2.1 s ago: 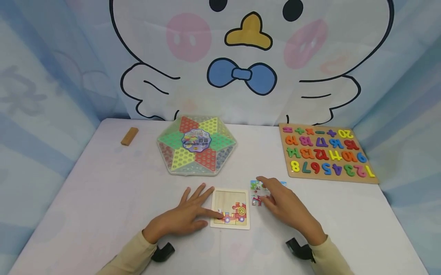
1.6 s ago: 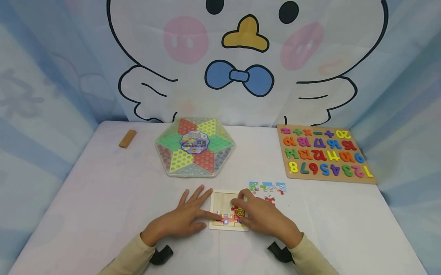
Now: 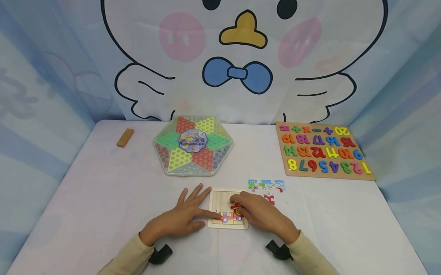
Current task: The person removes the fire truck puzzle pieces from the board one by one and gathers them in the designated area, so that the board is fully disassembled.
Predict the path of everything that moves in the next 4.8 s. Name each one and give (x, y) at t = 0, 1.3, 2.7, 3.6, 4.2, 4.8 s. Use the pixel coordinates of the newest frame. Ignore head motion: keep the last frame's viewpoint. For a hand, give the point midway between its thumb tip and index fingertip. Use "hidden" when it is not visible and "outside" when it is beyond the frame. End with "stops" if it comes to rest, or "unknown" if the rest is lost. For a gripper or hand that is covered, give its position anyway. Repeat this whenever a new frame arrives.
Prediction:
puzzle piece with yellow hose reel: (237, 209) (239, 207) (284, 199) stops
right hand: (235, 206) (237, 204) (282, 199) (280, 196) stops

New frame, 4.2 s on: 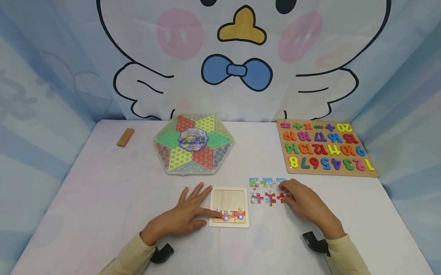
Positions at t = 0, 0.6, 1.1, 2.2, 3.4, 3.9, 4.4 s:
right hand: (281, 194) (281, 193) (264, 192) (221, 216) (220, 214) (216, 215) (214, 214)

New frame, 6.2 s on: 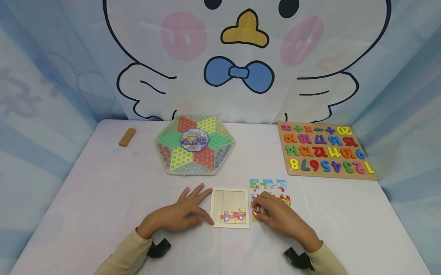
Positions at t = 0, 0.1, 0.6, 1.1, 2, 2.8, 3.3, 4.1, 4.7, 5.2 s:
puzzle piece with front wheel: (228, 218) (228, 218) (228, 218) (228, 218) (228, 218) (227, 218) (227, 218) (227, 219) (229, 213) (247, 198)
right hand: (254, 211) (254, 211) (254, 211) (254, 208) (225, 219) (226, 218) (226, 218) (225, 218) (227, 213) (244, 199)

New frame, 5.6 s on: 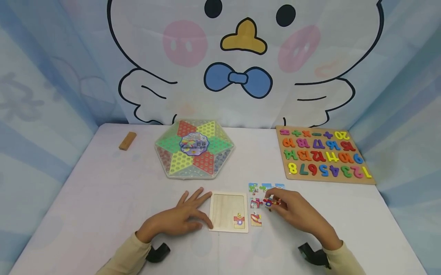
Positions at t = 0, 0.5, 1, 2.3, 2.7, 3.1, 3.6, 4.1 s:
puzzle piece with front wheel: (270, 202) (272, 219) stops
right hand: (268, 202) (269, 220) (268, 215) (269, 200) (241, 206) (235, 220) stops

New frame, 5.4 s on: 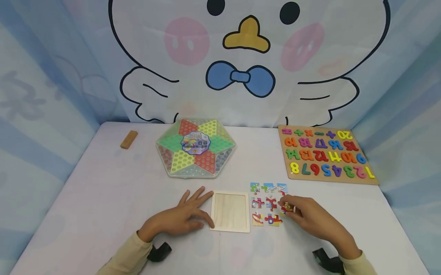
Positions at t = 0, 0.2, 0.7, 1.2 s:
puzzle piece with rear wheel: (289, 208) (291, 214) (291, 218) hidden
right hand: (281, 210) (285, 218) (286, 218) unknown

